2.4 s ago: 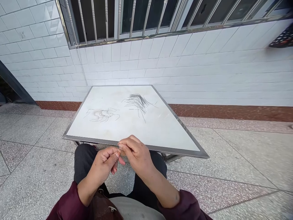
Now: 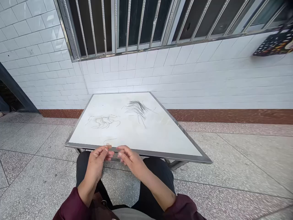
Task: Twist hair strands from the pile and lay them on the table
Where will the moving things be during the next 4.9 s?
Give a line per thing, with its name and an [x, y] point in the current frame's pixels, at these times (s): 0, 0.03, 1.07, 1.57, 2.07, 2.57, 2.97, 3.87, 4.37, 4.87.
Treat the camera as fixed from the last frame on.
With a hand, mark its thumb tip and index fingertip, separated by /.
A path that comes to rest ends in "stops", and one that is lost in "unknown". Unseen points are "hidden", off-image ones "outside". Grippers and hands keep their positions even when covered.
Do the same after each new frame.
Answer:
thin dark hair strand: [113, 142] [113, 142] [120, 136] [125, 126] [124, 124] stops
thin dark hair strand: [137, 116] [137, 116] [137, 116] [137, 116] [137, 116] [137, 116] [137, 116] [137, 116] [137, 114] [122, 132]
left hand: [109, 147]/[112, 147] [110, 147]/[112, 147] [112, 145]/[114, 144] [91, 147]/[90, 145] [86, 157]/[83, 153] [86, 157]/[82, 152] [87, 157]/[83, 153] [87, 158]/[84, 153] [91, 160]/[91, 156] [107, 137]/[104, 130]
right hand: [118, 152]/[116, 149] [119, 150]/[118, 146] [126, 132]/[126, 134] [131, 119]/[131, 119] unknown

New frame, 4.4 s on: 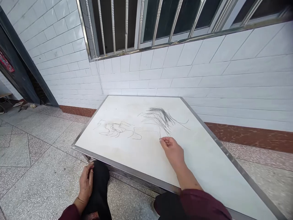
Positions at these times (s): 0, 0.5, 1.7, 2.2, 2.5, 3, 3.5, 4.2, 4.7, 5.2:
thin dark hair strand: [157, 126] [130, 151] [119, 169] [116, 180] [117, 179] [119, 179] [121, 180] [120, 182] stops
left hand: [92, 170]/[94, 165] [108, 156]/[107, 145] [111, 177]/[110, 164] [114, 183]/[116, 168] [116, 183]/[116, 167] [117, 186]/[119, 169] [119, 188]/[121, 168] [118, 184]/[118, 164] [119, 186]/[118, 165] [118, 186]/[116, 163]
right hand: [160, 140]/[161, 141] [141, 165]/[143, 167] [118, 193]/[112, 187] [122, 182]/[118, 180] [123, 181]/[117, 180] [125, 180]/[119, 181] [126, 180]/[120, 181] [125, 179]/[120, 180] stops

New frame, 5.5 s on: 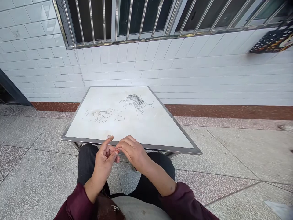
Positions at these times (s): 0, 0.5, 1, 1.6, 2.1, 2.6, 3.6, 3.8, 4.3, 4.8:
thin dark hair strand: [115, 150] [117, 151] [117, 151] [115, 149] [115, 151] [114, 156] [110, 140] stops
left hand: [119, 150]/[113, 137] [118, 150]/[113, 138] [117, 152]/[113, 138] [113, 148]/[108, 136] [117, 152]/[111, 136] [118, 154]/[112, 139] [108, 146]/[105, 136] [109, 145]/[105, 136] [109, 146]/[107, 137] [107, 145]/[103, 135]
right hand: [120, 147]/[117, 150] [121, 148]/[118, 150] [122, 147]/[120, 150] [120, 149]/[117, 144] [123, 147]/[116, 147] [121, 150]/[115, 151] [112, 156]/[109, 153] [110, 154]/[108, 154] [110, 155]/[108, 157] [110, 156]/[109, 161]

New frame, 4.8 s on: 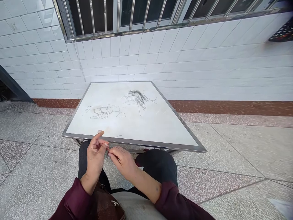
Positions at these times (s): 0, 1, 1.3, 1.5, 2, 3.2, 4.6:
thin dark hair strand: [111, 139] [108, 136] [107, 136] [108, 136] [110, 138] [112, 135] [112, 130]
left hand: [107, 142]/[103, 132] [107, 142]/[102, 132] [108, 144]/[103, 133] [109, 144]/[104, 133] [110, 146]/[107, 134] [111, 147]/[107, 135] [114, 144]/[108, 132]
right hand: [110, 153]/[109, 158] [111, 154]/[109, 157] [112, 153]/[110, 155] [111, 154]/[109, 156] [117, 154]/[112, 155] [120, 150]/[116, 149] [124, 138]/[123, 142]

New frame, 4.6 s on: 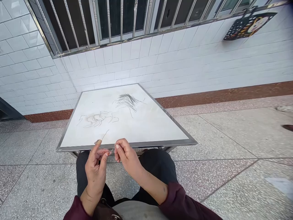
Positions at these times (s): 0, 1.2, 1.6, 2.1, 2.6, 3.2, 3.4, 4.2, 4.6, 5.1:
thin dark hair strand: [103, 138] [101, 135] [103, 148] [102, 136] [105, 138] [106, 139] [105, 140] [106, 141] stops
left hand: [106, 153]/[99, 141] [104, 144]/[97, 134] [101, 145]/[95, 135] [104, 147]/[99, 137] [106, 147]/[101, 137] [108, 148]/[104, 139] [108, 148]/[103, 139] [109, 150]/[104, 138] [110, 152]/[106, 139] [110, 152]/[104, 138]
right hand: [115, 144]/[116, 149] [123, 141]/[118, 148] [116, 149]/[112, 152] [116, 148]/[112, 153] [115, 152]/[111, 155] [113, 155]/[109, 155] [113, 154]/[110, 157] [113, 155]/[111, 158] stops

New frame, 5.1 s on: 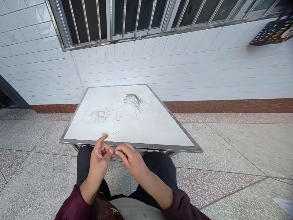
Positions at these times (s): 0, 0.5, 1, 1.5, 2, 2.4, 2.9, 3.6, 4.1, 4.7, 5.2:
left hand: [114, 148]/[108, 134] [114, 150]/[112, 138] [113, 148]/[109, 136] [114, 150]/[110, 137] [114, 150]/[111, 137] [116, 151]/[114, 139] [117, 150]/[113, 139] [117, 149]/[113, 139] [118, 149]/[113, 138] [114, 153]/[112, 141] [114, 154]/[112, 142]
right hand: [118, 151]/[116, 154] [117, 152]/[113, 155] [116, 150]/[116, 147] [117, 150]/[117, 149] [119, 149]/[119, 147] [118, 151]/[119, 149] [120, 146]/[120, 148] [119, 144]/[122, 150] [120, 145]/[122, 151] [122, 148]/[120, 152] [124, 144]/[123, 141]

